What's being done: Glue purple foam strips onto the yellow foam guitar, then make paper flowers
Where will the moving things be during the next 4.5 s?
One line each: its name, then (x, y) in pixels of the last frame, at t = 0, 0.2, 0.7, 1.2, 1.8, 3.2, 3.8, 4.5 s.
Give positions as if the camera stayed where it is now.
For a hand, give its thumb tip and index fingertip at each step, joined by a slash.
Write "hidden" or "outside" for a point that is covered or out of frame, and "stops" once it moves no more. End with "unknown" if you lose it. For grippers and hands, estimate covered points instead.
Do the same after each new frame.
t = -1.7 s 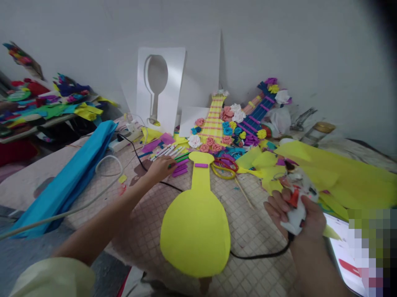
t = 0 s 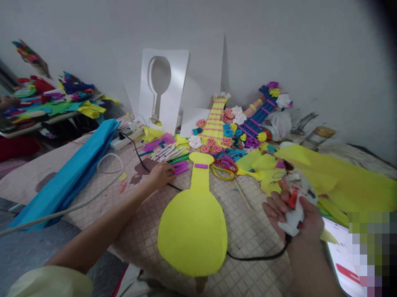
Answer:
white hot glue gun: (297, 198) (296, 199) (296, 200) (294, 199) (296, 200) (293, 199) (271, 203) hidden
purple foam strip: (181, 170) (181, 170) (183, 171) (199, 177) (200, 176) (201, 179) (213, 183) (215, 193)
left hand: (175, 176)/(175, 174) (181, 175)/(180, 171) (181, 174)/(182, 173) (198, 178)/(203, 177) (200, 179)/(203, 177) (203, 181)/(205, 180) (212, 184)/(215, 179) (214, 195)/(218, 192)
right hand: (301, 198)/(287, 199) (299, 199)/(285, 200) (299, 198)/(285, 202) (296, 198)/(284, 200) (296, 199)/(283, 200) (294, 198)/(281, 201) (254, 207)/(252, 211) unknown

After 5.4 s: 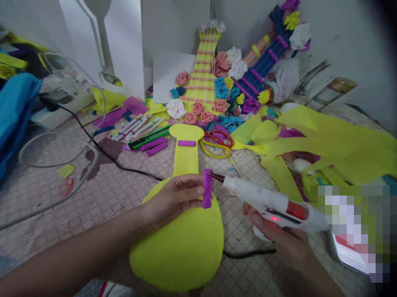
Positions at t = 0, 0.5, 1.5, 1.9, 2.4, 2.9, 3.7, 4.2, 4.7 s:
white hot glue gun: (272, 205) (272, 203) (268, 209) (269, 208) (268, 209) (267, 207) (266, 207) (264, 210) (267, 207)
purple foam strip: (208, 189) (207, 187) (205, 182) (203, 181) (203, 180) (202, 179) (200, 176) (199, 173) (197, 170)
left hand: (207, 192)/(212, 184) (206, 190)/(209, 183) (203, 186)/(206, 178) (202, 185)/(205, 177) (202, 184)/(204, 176) (201, 183)/(203, 175) (200, 180)/(200, 173) (199, 177)/(200, 171) (196, 175)/(196, 168)
right hand: (249, 215)/(247, 211) (250, 212)/(249, 208) (244, 217)/(251, 229) (245, 216)/(249, 227) (246, 216)/(246, 222) (245, 216)/(249, 225) stops

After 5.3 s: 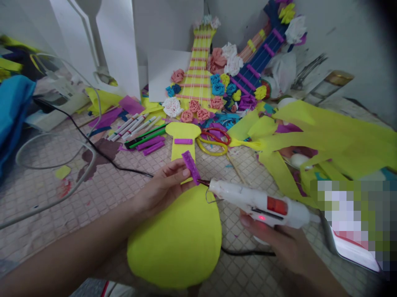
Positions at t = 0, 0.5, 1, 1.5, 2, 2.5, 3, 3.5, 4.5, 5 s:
white hot glue gun: (259, 205) (259, 202) (258, 205) (257, 196) (273, 182) (272, 180) stops
purple foam strip: (191, 167) (190, 167) (190, 166) (187, 163) (184, 152) (186, 159) (185, 161) stops
left hand: (190, 172)/(191, 165) (191, 172)/(191, 164) (189, 171)/(189, 164) (187, 168)/(187, 161) (179, 160)/(184, 151) (186, 164)/(193, 162) (184, 162)/(192, 162) (183, 163)/(191, 162) (179, 159)/(185, 158) (183, 165)/(195, 165)
right hand: (241, 216)/(246, 222) (242, 214)/(251, 226) (240, 216)/(242, 220) (242, 206)/(247, 216) (254, 189)/(263, 210) (254, 189)/(260, 206) (253, 189)/(258, 204) (254, 190)/(256, 201) stops

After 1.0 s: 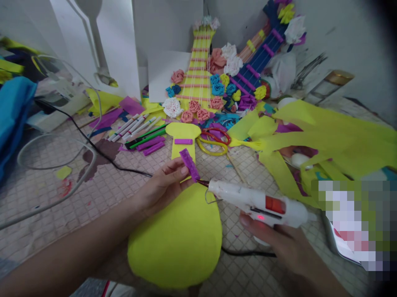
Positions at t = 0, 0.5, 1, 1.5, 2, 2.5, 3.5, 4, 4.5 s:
white hot glue gun: (258, 205) (258, 196) (273, 181) (272, 179) stops
purple foam strip: (190, 166) (187, 163) (184, 152) (187, 160) (185, 161) (186, 162) (183, 162) (186, 163) (187, 164)
left hand: (189, 171)/(189, 163) (187, 167)/(187, 161) (180, 160)/(184, 151) (186, 164)/(194, 161) (184, 162)/(192, 162) (184, 163)/(191, 162) (179, 159)/(185, 158) (184, 165)/(195, 165) (184, 166)/(195, 168)
right hand: (241, 215)/(242, 219) (242, 206)/(248, 216) (255, 189)/(264, 210) (255, 188)/(260, 206) (253, 188)/(258, 204) (254, 189)/(256, 200) stops

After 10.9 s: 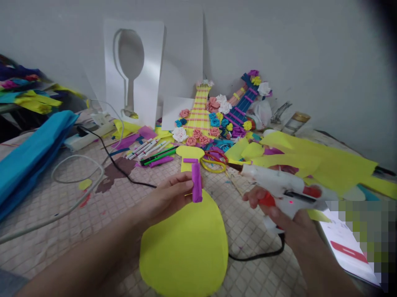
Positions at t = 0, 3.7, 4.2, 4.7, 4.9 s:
white hot glue gun: (284, 189) (268, 214) stops
purple foam strip: (197, 182) (205, 191) (204, 189) (201, 185) (200, 183)
left hand: (195, 183)/(201, 181) (205, 198)/(209, 189) (204, 195)/(206, 186) (202, 190)/(204, 182) (200, 189)/(202, 180)
right hand: (267, 208)/(259, 200) (250, 223)/(254, 227) (246, 229)/(256, 237) stops

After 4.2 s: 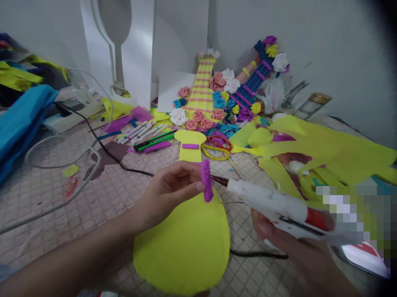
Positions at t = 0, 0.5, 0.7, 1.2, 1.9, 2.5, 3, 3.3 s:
white hot glue gun: (283, 212) (281, 213) (279, 212) (277, 209) (278, 210) (278, 197) (298, 180) (299, 179)
purple foam strip: (207, 181) (204, 177) (202, 173) (198, 169) (195, 164) (191, 160) (201, 189) (196, 192)
left hand: (206, 187)/(208, 176) (203, 182)/(206, 172) (201, 179)/(204, 169) (197, 176)/(198, 165) (193, 170)/(193, 162) (191, 167)/(191, 158) (196, 193)/(208, 191) (194, 197)/(203, 194)
right hand: (255, 226)/(264, 234) (253, 226)/(264, 237) (252, 226)/(265, 236) (252, 224)/(262, 234) (250, 221)/(263, 233) (255, 208)/(267, 231) (271, 187)/(282, 213) (273, 187)/(282, 212)

